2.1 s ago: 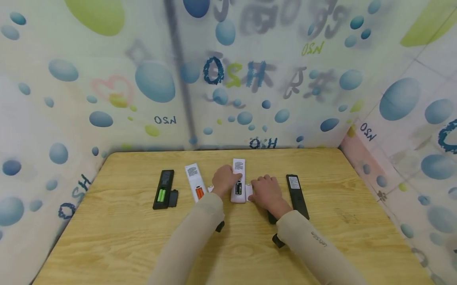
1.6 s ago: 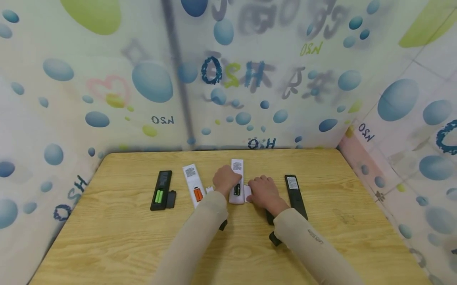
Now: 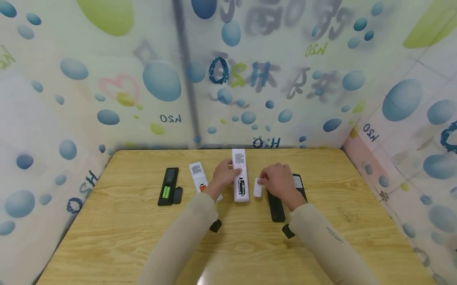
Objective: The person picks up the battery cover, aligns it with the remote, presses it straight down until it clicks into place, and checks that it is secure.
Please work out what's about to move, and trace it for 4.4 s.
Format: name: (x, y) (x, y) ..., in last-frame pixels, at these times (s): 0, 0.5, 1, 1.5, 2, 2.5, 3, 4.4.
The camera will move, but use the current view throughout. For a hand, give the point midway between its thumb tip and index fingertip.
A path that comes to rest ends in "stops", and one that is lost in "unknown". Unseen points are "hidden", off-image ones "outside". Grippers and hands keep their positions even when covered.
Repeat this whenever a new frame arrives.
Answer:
pale lilac remote with black batteries: (241, 175) (237, 181) stops
pale lilac battery cover: (258, 188) (254, 192) (253, 195) (241, 197) (238, 197) stops
right hand: (256, 181) (252, 185) (250, 188) (239, 191) (235, 190) (234, 193) (234, 194) (240, 187)

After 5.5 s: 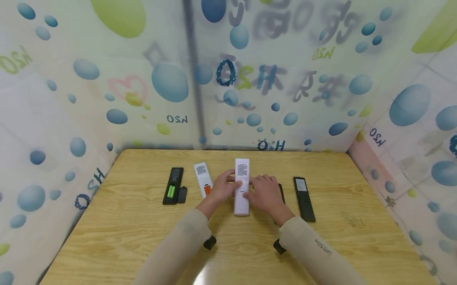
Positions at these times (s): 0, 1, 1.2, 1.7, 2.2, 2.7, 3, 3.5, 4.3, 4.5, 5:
pale lilac remote with black batteries: (242, 187) (243, 187) (243, 187) (242, 187) (243, 187) (247, 189) (252, 191) (258, 194) stops
pale lilac battery cover: (242, 201) (242, 201) (242, 201) (242, 201) (242, 201) (246, 203) (252, 204) (257, 207) stops
left hand: (235, 176) (237, 176) (237, 176) (236, 176) (236, 176) (238, 179) (244, 181) (250, 184) (251, 187) stops
right hand: (243, 190) (243, 189) (243, 188) (242, 189) (242, 189) (248, 187) (258, 185) (268, 184) (270, 187) stops

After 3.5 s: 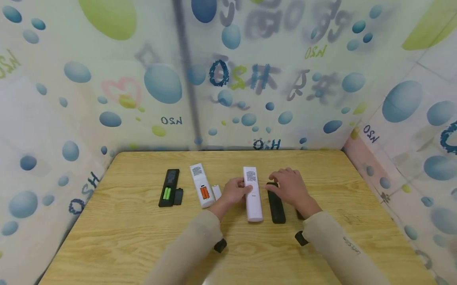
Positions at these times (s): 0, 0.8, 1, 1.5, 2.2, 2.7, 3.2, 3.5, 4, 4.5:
pale lilac remote with black batteries: (252, 194) (252, 194) (252, 194) (252, 196) (241, 198) stops
left hand: (246, 184) (247, 187) (246, 187) (245, 187) (235, 178) (205, 170) (193, 174) stops
right hand: (264, 184) (266, 187) (266, 187) (264, 188) (258, 189) (236, 190) (219, 193) (214, 192) stops

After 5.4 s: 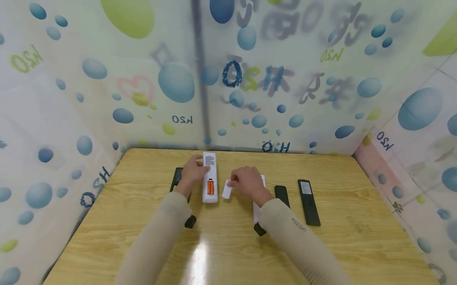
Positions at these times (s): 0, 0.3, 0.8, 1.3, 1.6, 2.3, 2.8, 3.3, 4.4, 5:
white remote with orange batteries: (210, 177) (212, 179) (230, 182) (238, 185) stops
white battery cover: (227, 190) (231, 191) (247, 193) (251, 195) (248, 196) (240, 196) (240, 198) stops
left hand: (202, 161) (205, 163) (223, 166) (230, 170) stops
right hand: (226, 184) (229, 185) (243, 186) (249, 187) (246, 189) (236, 190) (235, 191) (236, 194) (237, 191) (241, 186)

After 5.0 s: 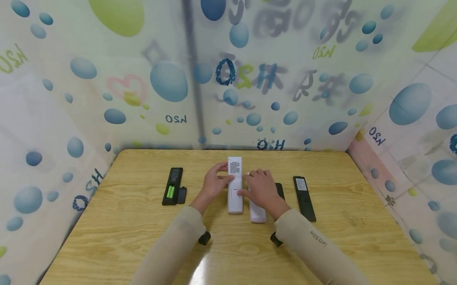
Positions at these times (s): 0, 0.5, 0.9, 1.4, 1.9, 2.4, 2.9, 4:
white remote with orange batteries: (235, 185) (235, 185) (235, 186) (235, 186) (235, 186) (235, 186) (235, 186) (234, 195)
left hand: (228, 170) (227, 170) (228, 170) (228, 170) (228, 170) (228, 170) (227, 171) (225, 181)
right hand: (236, 185) (236, 186) (236, 186) (236, 187) (235, 188) (236, 187) (235, 189) (246, 189)

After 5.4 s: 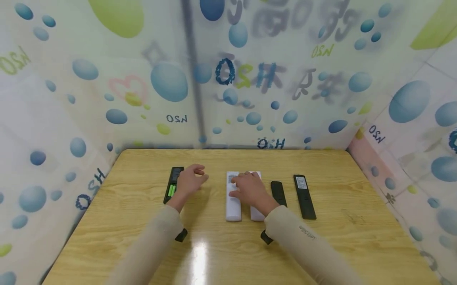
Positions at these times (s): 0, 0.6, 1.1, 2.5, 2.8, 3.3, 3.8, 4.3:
black remote with green batteries: (173, 184) (173, 184) (173, 184) (175, 184) (175, 183) (186, 176) (207, 180) (215, 184)
black battery cover: (183, 194) (183, 194) (183, 194) (189, 198) (192, 198) (205, 188) (226, 185) (232, 185)
left hand: (202, 172) (165, 170) (164, 174) (171, 172) (170, 169) (179, 162) (198, 167) (208, 170)
right hand: (226, 189) (198, 194) (184, 193) (184, 195) (187, 193) (200, 182) (221, 179) (228, 179)

